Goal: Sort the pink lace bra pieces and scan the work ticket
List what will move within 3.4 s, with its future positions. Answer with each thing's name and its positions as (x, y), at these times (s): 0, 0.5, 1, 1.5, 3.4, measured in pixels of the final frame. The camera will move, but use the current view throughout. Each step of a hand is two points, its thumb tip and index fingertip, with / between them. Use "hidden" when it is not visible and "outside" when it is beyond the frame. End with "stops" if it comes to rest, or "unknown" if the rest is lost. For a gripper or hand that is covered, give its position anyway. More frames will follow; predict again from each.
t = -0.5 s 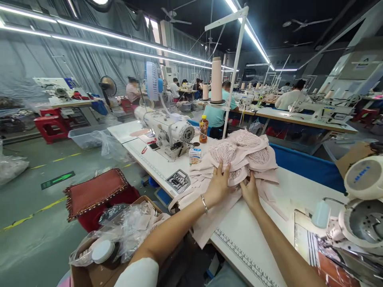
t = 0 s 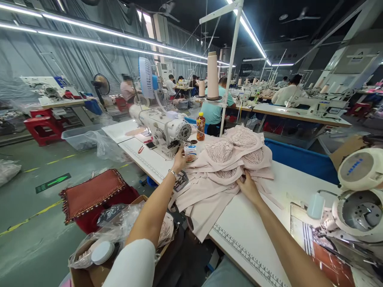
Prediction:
stack of pink lace bra pieces: (226, 166) (227, 163) (229, 160) (235, 149) (235, 159)
right hand: (235, 177)/(242, 169) (253, 169)/(254, 170) (259, 144)/(258, 143) (255, 126)/(264, 119) (247, 154)/(247, 152)

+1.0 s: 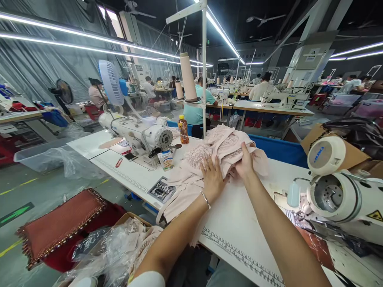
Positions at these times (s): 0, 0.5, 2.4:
stack of pink lace bra pieces: (214, 161) (218, 151) (220, 159)
left hand: (223, 177)/(216, 156) (198, 154)/(199, 141) unknown
right hand: (241, 142)/(240, 141) (235, 126)/(242, 118) (231, 153)/(231, 151)

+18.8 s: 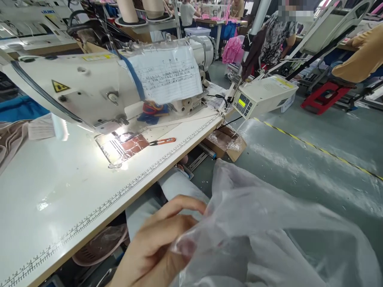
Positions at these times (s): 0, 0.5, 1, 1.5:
clear plastic bag: (269, 231) (230, 203) (213, 191) (139, 229)
purple work ticket with QR codes: hidden hidden (204, 192) (90, 222)

